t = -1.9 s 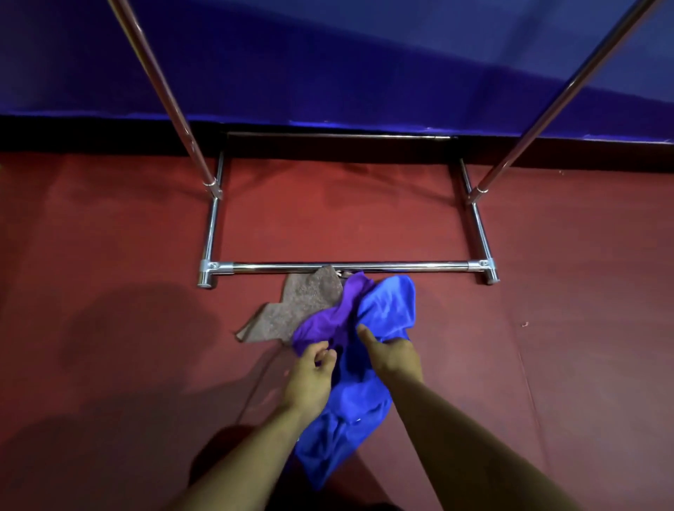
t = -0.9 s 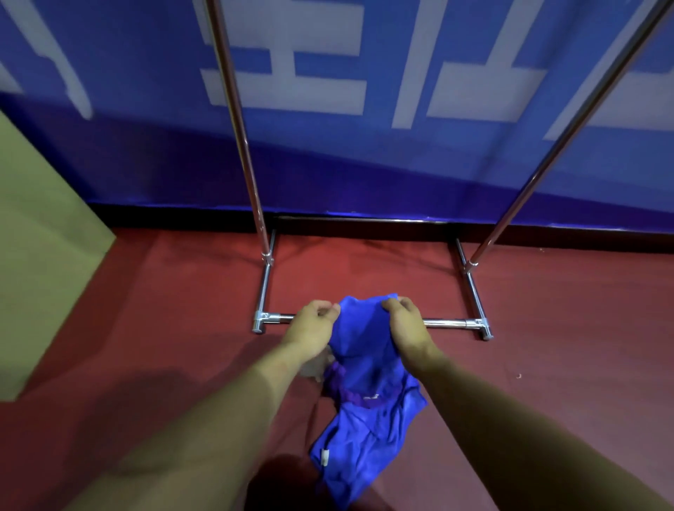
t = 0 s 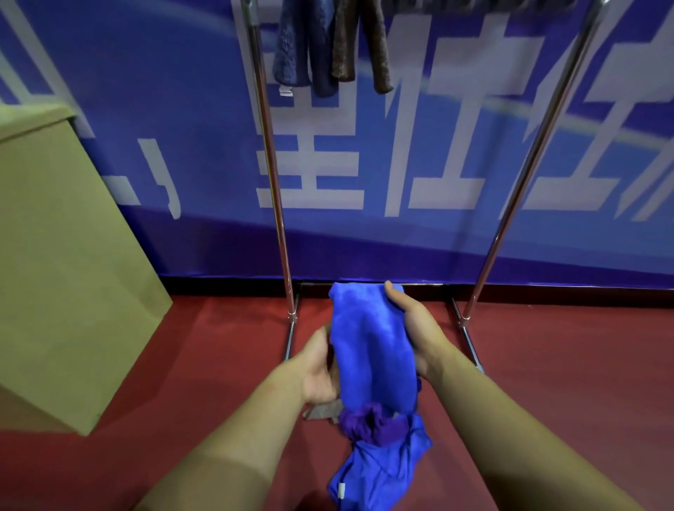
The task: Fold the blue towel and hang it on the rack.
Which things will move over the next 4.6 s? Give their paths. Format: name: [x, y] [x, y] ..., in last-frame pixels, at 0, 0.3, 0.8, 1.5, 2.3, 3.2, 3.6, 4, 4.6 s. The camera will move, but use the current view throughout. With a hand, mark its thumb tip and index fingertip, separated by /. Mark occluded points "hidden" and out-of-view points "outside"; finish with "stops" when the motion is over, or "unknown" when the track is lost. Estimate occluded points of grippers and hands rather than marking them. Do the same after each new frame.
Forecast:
blue towel: [373, 346] [361, 326] [342, 332] [358, 350] [338, 353] [353, 353] [363, 314] [374, 286] [385, 308]
left hand: [355, 311]/[364, 330] [344, 292]/[351, 298] [331, 292]/[339, 297] [356, 303]/[364, 296] [340, 281]/[345, 289] [315, 313]/[321, 337] [315, 309]/[338, 326] [306, 298]/[328, 308] [330, 343]/[339, 352]
right hand: [383, 285]/[356, 300] [389, 279]/[361, 297] [385, 298]/[384, 295] [361, 305]/[358, 310] [359, 337]/[364, 308] [365, 299]/[361, 270] [376, 276]/[369, 243] [412, 269]/[414, 239] [415, 272]/[419, 245]

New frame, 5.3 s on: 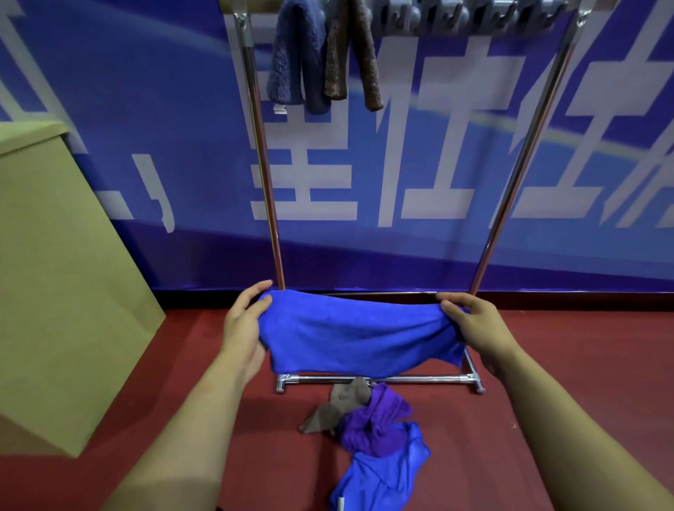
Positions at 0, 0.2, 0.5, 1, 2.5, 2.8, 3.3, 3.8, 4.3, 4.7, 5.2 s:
blue towel: [360, 334] [363, 336] [361, 319] [365, 321] [362, 329] [366, 325] [362, 340] [357, 305] [359, 314] [359, 317] [361, 310]
left hand: [272, 305]/[273, 286] [266, 299]/[273, 286] [264, 299]/[268, 284] [270, 296]/[269, 283] [277, 304]/[288, 310] [273, 297]/[274, 306] [260, 284]/[258, 287] [256, 285]/[252, 279] [257, 289]/[254, 288] [268, 305]/[252, 288] [265, 299]/[261, 287]
right hand: [443, 305]/[435, 298] [448, 299]/[447, 300] [456, 294]/[452, 284] [464, 286]/[469, 273] [440, 302]/[430, 302] [457, 291]/[458, 301] [456, 280]/[457, 289] [458, 278]/[460, 274] [453, 288]/[455, 285] [445, 305]/[453, 291] [453, 293]/[459, 281]

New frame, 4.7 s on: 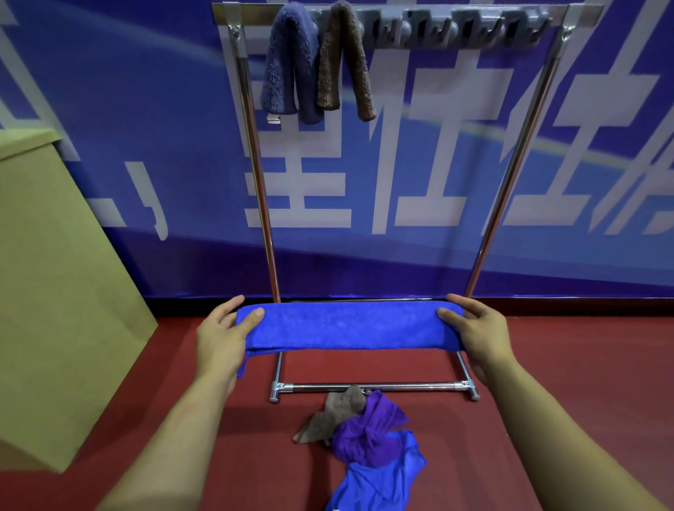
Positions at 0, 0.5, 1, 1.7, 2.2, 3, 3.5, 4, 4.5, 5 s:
blue towel: [353, 325] [354, 318] [351, 319] [355, 323] [355, 322] [353, 369] [349, 358] [355, 342] [347, 325] [350, 321]
left hand: [261, 313]/[245, 296] [258, 307]/[254, 295] [255, 305]/[235, 289] [253, 293]/[255, 299] [252, 294]/[252, 324] [313, 303]/[305, 335] [343, 313]/[347, 329] [308, 306]/[325, 323] [303, 297]/[311, 329] [311, 303]/[316, 308]
right hand: [438, 312]/[446, 298] [446, 300]/[452, 288] [442, 300]/[451, 293] [455, 284]/[452, 292] [456, 286]/[454, 303] [385, 301]/[393, 321] [355, 311]/[355, 326] [362, 311]/[360, 318] [380, 296]/[374, 304] [390, 307]/[384, 316]

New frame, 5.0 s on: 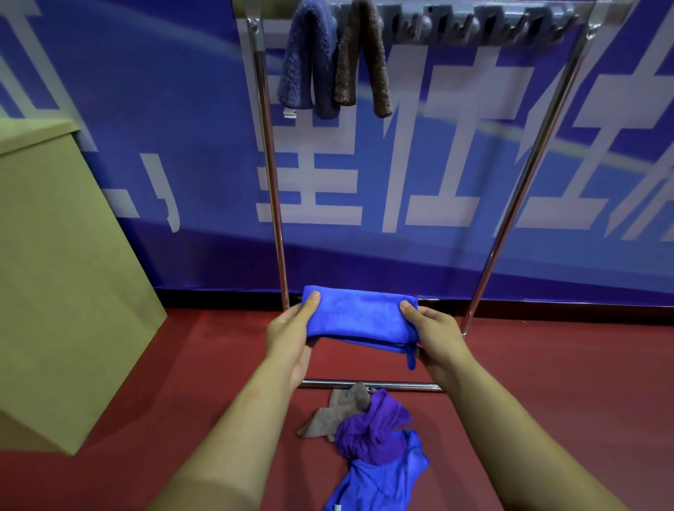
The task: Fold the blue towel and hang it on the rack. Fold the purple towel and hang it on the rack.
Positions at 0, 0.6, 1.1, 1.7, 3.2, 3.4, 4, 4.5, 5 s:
blue towel: [360, 317] [337, 333] [372, 321] [379, 279] [417, 41] [416, 59] [408, 80] stops
left hand: [321, 298]/[326, 303] [333, 286]/[323, 278] [344, 297]/[348, 294] [372, 283]/[386, 278] [387, 43]/[388, 34] [397, 57]/[402, 66] [395, 91]/[396, 92] [373, 302]/[366, 288] [338, 425]/[327, 410]
right hand: [400, 305]/[394, 314] [356, 328]/[356, 300] [378, 302]/[378, 305] [380, 280]/[378, 269] [448, 55]/[435, 60] [437, 64]/[428, 74] [437, 88]/[438, 82] [387, 298]/[394, 279] [379, 430]/[389, 415]

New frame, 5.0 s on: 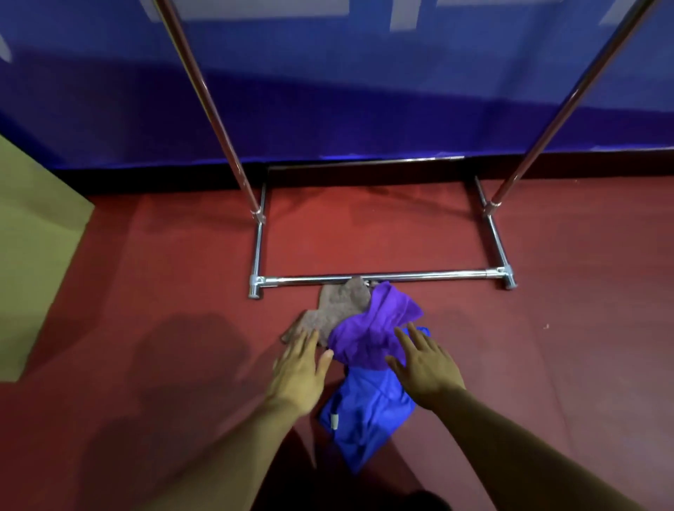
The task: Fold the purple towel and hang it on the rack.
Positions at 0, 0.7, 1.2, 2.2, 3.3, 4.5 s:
purple towel: [374, 328] [369, 326] [351, 317] [322, 339] [307, 304] [337, 274]
left hand: [328, 348]/[314, 325] [340, 350]/[328, 332] [315, 315]/[296, 304] [248, 375]/[305, 340] outside/[126, 171] [89, 195]/[117, 191]
right hand: [385, 353]/[397, 325] [376, 332]/[384, 340] [356, 272]/[367, 291] [244, 29]/outside [534, 188]/[383, 211] [551, 199]/[537, 164]

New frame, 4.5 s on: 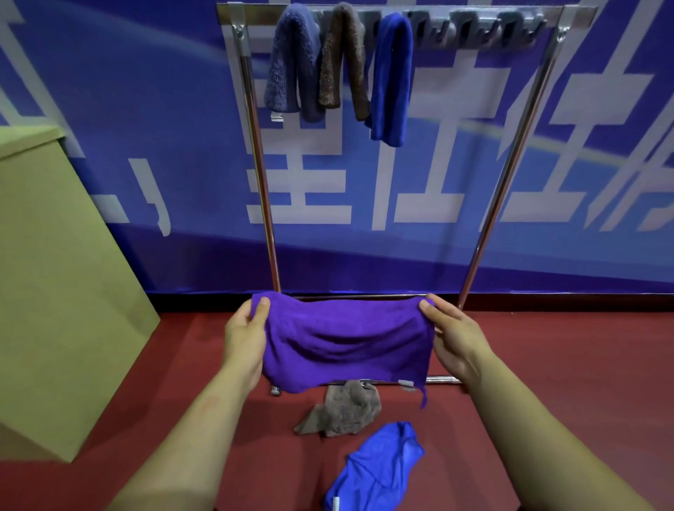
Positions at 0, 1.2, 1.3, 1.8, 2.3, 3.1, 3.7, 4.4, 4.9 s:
purple towel: [345, 341] [347, 324] [349, 319] [349, 318] [348, 328] [349, 337] [353, 342] [351, 340] [350, 324]
left hand: [267, 300]/[278, 299] [268, 306]/[263, 292] [264, 298]/[259, 287] [256, 289]/[248, 276] [278, 306]/[255, 271] [270, 304]/[270, 293] [298, 343]/[291, 319] [287, 335]/[282, 334] [271, 302]/[269, 312]
right hand: [417, 306]/[417, 295] [429, 295]/[432, 282] [431, 289]/[437, 278] [438, 282]/[449, 266] [418, 307]/[437, 267] [425, 302]/[432, 287] [410, 335]/[413, 311] [415, 325]/[419, 322] [420, 300]/[426, 310]

